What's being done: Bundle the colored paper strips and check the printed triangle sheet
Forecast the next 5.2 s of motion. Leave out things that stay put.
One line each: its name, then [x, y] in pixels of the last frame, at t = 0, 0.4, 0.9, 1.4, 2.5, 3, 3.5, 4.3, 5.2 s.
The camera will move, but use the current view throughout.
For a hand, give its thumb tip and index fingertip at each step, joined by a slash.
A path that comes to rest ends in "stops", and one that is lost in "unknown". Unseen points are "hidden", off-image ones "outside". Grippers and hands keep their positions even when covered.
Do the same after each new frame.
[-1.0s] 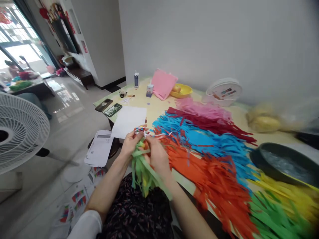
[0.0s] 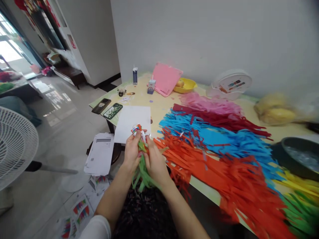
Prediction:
multicolored paper tassel bundle: [142, 156] [141, 150] [155, 131] [159, 121] stops
white printed paper envelope package: [100, 155] [100, 155] [103, 152] [103, 155] [98, 166] [160, 141] [161, 167] [157, 173] [164, 169]
left hand: [140, 129]/[144, 131] [144, 126]/[143, 125] [100, 145]/[98, 140] [94, 163]/[90, 162] [74, 172]/[83, 169] [153, 146]/[147, 131] [151, 144]/[143, 143] [150, 146]/[141, 146] [146, 142]/[147, 150]
right hand: [145, 152]/[146, 134] [142, 151]/[142, 135] [161, 127]/[159, 121] [157, 120]/[163, 109] [121, 168]/[116, 153] unknown

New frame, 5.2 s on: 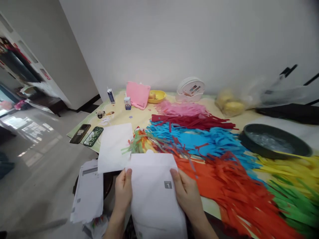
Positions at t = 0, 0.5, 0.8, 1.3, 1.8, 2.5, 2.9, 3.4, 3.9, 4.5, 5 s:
white printed paper envelope package: [156, 198] [150, 186] [145, 179] [147, 178] [153, 195] [156, 204] [157, 210] [159, 213] [162, 223] [161, 222] [161, 225]
left hand: [131, 169]/[135, 177] [124, 166]/[125, 178] [124, 168]/[123, 181] [125, 175]/[127, 186] [131, 185]/[128, 174] [134, 173]/[131, 174] [135, 174]/[131, 170] [136, 176]/[134, 172] [135, 183]/[144, 186] [153, 182]/[156, 181] [153, 183]/[155, 181]
right hand: [173, 169]/[176, 185] [166, 177]/[165, 189] [164, 179]/[162, 190] [163, 184]/[168, 201] [173, 172]/[179, 164] [177, 179]/[180, 184] [177, 180]/[177, 176] [177, 181]/[179, 179] [174, 188]/[168, 188] [169, 190]/[162, 193] [168, 187]/[161, 189]

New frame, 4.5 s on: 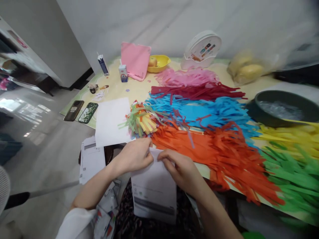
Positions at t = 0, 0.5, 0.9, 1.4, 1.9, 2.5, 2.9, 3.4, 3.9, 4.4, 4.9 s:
white printed paper envelope package: [155, 185] [155, 186] [154, 185] [154, 185] [154, 186] [154, 188] [154, 187] [155, 187] [154, 187] [153, 183] [155, 164]
left hand: [148, 153]/[151, 152] [149, 154]/[150, 152] [147, 152]/[150, 149] [148, 150]/[150, 151] [147, 150]/[150, 151] [148, 151]/[151, 153] [147, 149]/[149, 151] [153, 155]/[155, 151] [152, 154]/[153, 153] [136, 140]/[136, 142] [107, 104]/[110, 106]
right hand: [164, 159]/[157, 162] [163, 156]/[157, 158] [161, 154]/[156, 155] [161, 154]/[155, 152] [160, 155]/[151, 151] [156, 156]/[152, 153] [156, 156]/[152, 151] [158, 155]/[154, 148] [156, 156]/[153, 149] [158, 154]/[155, 146] [166, 148]/[165, 140]

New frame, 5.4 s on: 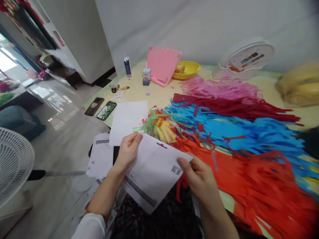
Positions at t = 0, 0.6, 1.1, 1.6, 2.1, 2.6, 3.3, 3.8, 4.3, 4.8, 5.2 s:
white printed paper envelope package: [151, 170] [140, 164] [139, 165] [144, 169] [133, 179] [104, 156] [105, 159] [106, 159] [106, 158] [109, 157] [123, 161]
left hand: [142, 133]/[140, 143] [150, 142]/[148, 136] [146, 143]/[147, 141] [151, 151]/[151, 145] [139, 159]/[138, 162] [119, 146]/[119, 149] [120, 147]/[120, 147] [121, 146]/[121, 146] [120, 144]/[121, 144] [94, 138]/[98, 138] [110, 138]/[112, 136]
right hand: [177, 157]/[171, 157] [158, 156]/[159, 141] [160, 158]/[157, 149] [159, 159]/[156, 158] [148, 167]/[152, 176] [130, 121]/[125, 118] [119, 116]/[115, 114] [114, 115]/[115, 111] [113, 111]/[115, 109] [121, 115]/[126, 107] [124, 141]/[129, 130]

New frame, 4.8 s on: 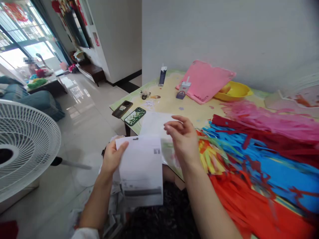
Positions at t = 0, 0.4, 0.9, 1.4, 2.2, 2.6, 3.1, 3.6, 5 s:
multicolored paper tassel bundle: [208, 153] [208, 153] [208, 153] [208, 153] [192, 142] [200, 160] [191, 176] [174, 168] [172, 157]
white printed paper envelope package: [141, 170] [164, 182] [169, 191] [145, 181] [158, 128] [157, 129] [159, 130] [157, 127] [157, 131]
left hand: [128, 144]/[129, 144] [150, 151]/[150, 148] [153, 157]/[153, 153] [116, 142]/[116, 140] [157, 149]/[160, 140] [156, 145]/[161, 139] [156, 146]/[162, 139] [156, 145]/[161, 140] [154, 150]/[160, 145]
right hand: [164, 127]/[171, 120] [169, 159]/[177, 149] [172, 163]/[180, 153] [171, 195]/[166, 169] [192, 144]/[187, 131] [207, 169]/[190, 146] [191, 164]/[176, 149] [176, 164]/[168, 150] [165, 159]/[158, 150]

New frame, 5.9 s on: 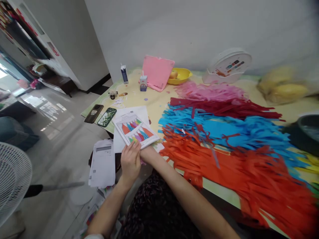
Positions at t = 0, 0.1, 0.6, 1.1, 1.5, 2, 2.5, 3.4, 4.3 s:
multicolored paper tassel bundle: [145, 144] [145, 144] [151, 169] [178, 168] [180, 146] [183, 160] [180, 163] [177, 174] [173, 157]
white printed paper envelope package: [135, 131] [135, 131] [140, 145] [159, 192] [173, 165] [176, 175] [177, 182] [175, 192] [175, 186]
left hand: [136, 151]/[141, 144] [137, 152]/[140, 144] [134, 154]/[133, 137] [149, 197]/[148, 187] [167, 177]/[161, 165] [170, 188]/[164, 174] [171, 188]/[168, 180] [173, 204]/[169, 183] [167, 184]/[162, 175]
right hand: [137, 150]/[133, 149] [137, 150]/[133, 148] [147, 161]/[141, 159] [213, 171]/[201, 163] [175, 168]/[176, 165] [189, 168]/[189, 158] [199, 175]/[193, 164] [188, 180]/[191, 178] [202, 168]/[204, 159]

